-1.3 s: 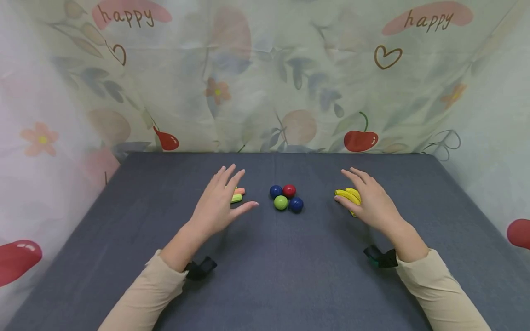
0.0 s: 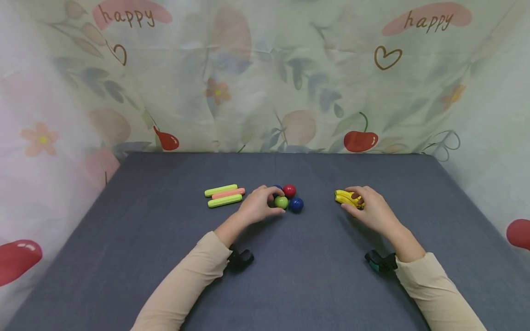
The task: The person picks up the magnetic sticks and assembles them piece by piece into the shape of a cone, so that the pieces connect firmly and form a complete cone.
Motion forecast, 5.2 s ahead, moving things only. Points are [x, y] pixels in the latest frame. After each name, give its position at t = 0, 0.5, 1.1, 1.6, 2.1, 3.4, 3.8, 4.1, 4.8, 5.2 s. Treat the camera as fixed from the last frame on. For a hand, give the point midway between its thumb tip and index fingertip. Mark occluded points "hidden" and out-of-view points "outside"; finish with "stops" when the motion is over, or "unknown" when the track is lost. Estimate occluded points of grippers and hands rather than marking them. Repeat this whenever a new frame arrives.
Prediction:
green magnetic ball: [281, 202] [279, 206] [272, 207] [270, 208] [275, 215] [288, 233] [290, 237] [295, 237] [294, 244] [295, 246]
yellow curved magnetic stick: [346, 202] [346, 201] [344, 204] [342, 203] [312, 215] [284, 258] [280, 260] [281, 250] [275, 247] [274, 247]
left hand: [284, 203] [281, 205] [273, 206] [272, 206] [275, 213] [283, 229] [284, 230] [276, 241] [268, 237] [268, 237]
right hand: [342, 198] [340, 198] [341, 203] [338, 202] [310, 215] [286, 233] [289, 234] [292, 235] [296, 241] [325, 204]

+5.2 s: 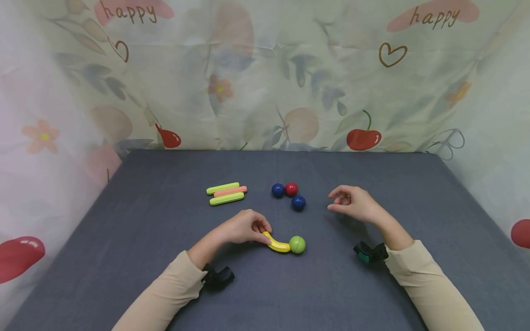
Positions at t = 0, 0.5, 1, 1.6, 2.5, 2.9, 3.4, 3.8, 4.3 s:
yellow curved magnetic stick: [276, 246] [276, 245] [276, 245] [276, 245] [276, 245] [277, 245] [277, 245] [281, 248] [288, 253]
yellow curved magnetic stick: [349, 194] [347, 193] [346, 195] [336, 204] [317, 225] [314, 229] [314, 228] [314, 225] [313, 223]
left hand: [270, 235] [270, 236] [270, 236] [270, 236] [270, 236] [270, 236] [270, 236] [273, 240] [278, 247]
right hand: [327, 203] [344, 191] [343, 195] [330, 200] [313, 218] [311, 220] [310, 220] [310, 219] [306, 220]

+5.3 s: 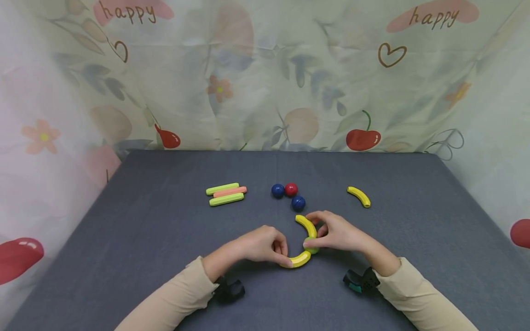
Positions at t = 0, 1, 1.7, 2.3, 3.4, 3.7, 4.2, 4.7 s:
yellow curved magnetic stick: [299, 260] [311, 264] [312, 265] [311, 265] [313, 266] [310, 267] [304, 267] [294, 271]
dark blue magnetic ball: [298, 203] [298, 203] [298, 203] [289, 207] [279, 223] [279, 222] [281, 219] [284, 219]
left hand: [287, 258] [289, 201] [298, 201] [289, 205] [278, 220] [280, 219] stops

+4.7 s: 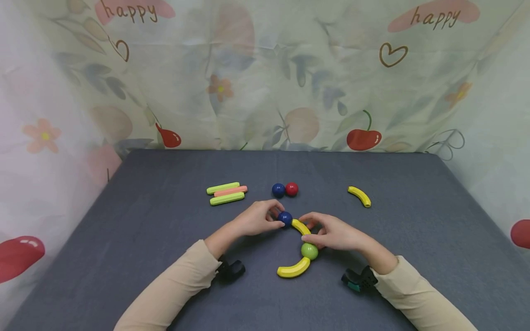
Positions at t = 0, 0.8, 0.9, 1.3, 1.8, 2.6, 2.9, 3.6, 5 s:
green magnetic ball: [310, 250] [290, 264] [290, 264] [286, 252] [280, 246] [269, 250] stops
yellow curved magnetic stick: [294, 270] [266, 266] [266, 266] [266, 243] [265, 234] [268, 229] stops
yellow curved magnetic stick: [302, 228] [303, 249] [303, 249] [306, 245] [302, 246] [291, 255] stops
yellow curved magnetic stick: [361, 195] [361, 195] [361, 195] [361, 195] [361, 195] [361, 195] [361, 195] [360, 194] [319, 215]
dark blue magnetic ball: [285, 219] [297, 225] [298, 225] [308, 222] [311, 225] [306, 237] stops
left hand: [283, 217] [290, 218] [289, 217] [275, 213] [265, 222] [270, 222] stops
right hand: [300, 227] [295, 223] [296, 223] [307, 220] [307, 223] [303, 234] [315, 216] [355, 189] [313, 211]

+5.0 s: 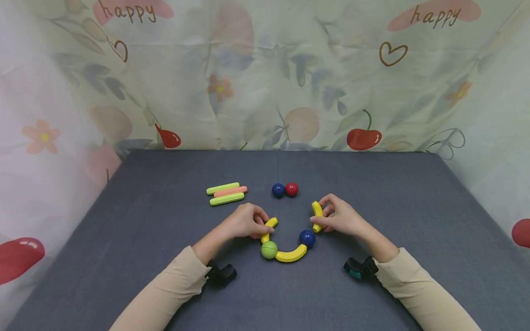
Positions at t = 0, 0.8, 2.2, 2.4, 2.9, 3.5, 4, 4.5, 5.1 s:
green magnetic ball: [269, 250] [270, 250] [291, 254] stops
yellow curved magnetic stick: [267, 229] [267, 229] [274, 241] stops
yellow curved magnetic stick: [292, 256] [293, 254] [312, 250] stops
yellow curved magnetic stick: [319, 215] [311, 216] [301, 214] stops
dark blue magnetic ball: [307, 239] [307, 238] [316, 228] stops
dark blue magnetic ball: [278, 190] [278, 190] [278, 190] [278, 190] [278, 190] [278, 190] [275, 194] [272, 211] [274, 220]
left hand: [270, 226] [272, 224] [271, 230] [271, 232] [275, 200] [280, 187] [276, 192] [274, 208] [275, 217]
right hand: [313, 211] [303, 215] [310, 220] stops

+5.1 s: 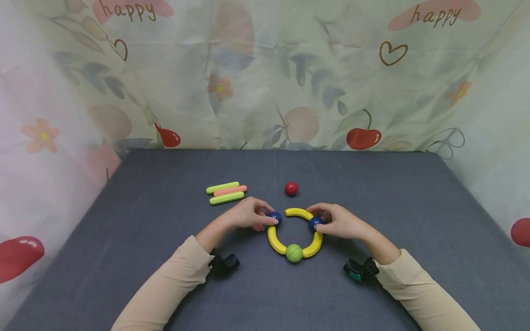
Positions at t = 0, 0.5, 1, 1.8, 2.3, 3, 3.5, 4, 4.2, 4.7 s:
yellow curved magnetic stick: [315, 246] [313, 247] [311, 241] [307, 237] stops
yellow curved magnetic stick: [300, 212] [295, 214] [291, 210] [288, 207] stops
dark blue magnetic ball: [316, 224] [314, 225] [310, 218] [307, 214] stops
light green straight magnetic stick: [227, 198] [227, 198] [227, 198] [227, 198] [227, 198] [227, 198] [227, 198] [230, 200] [230, 202] [240, 196]
left hand: [275, 217] [277, 216] [275, 215] [272, 216] [272, 216] [257, 202] [233, 194] [229, 199] [229, 201] [241, 195]

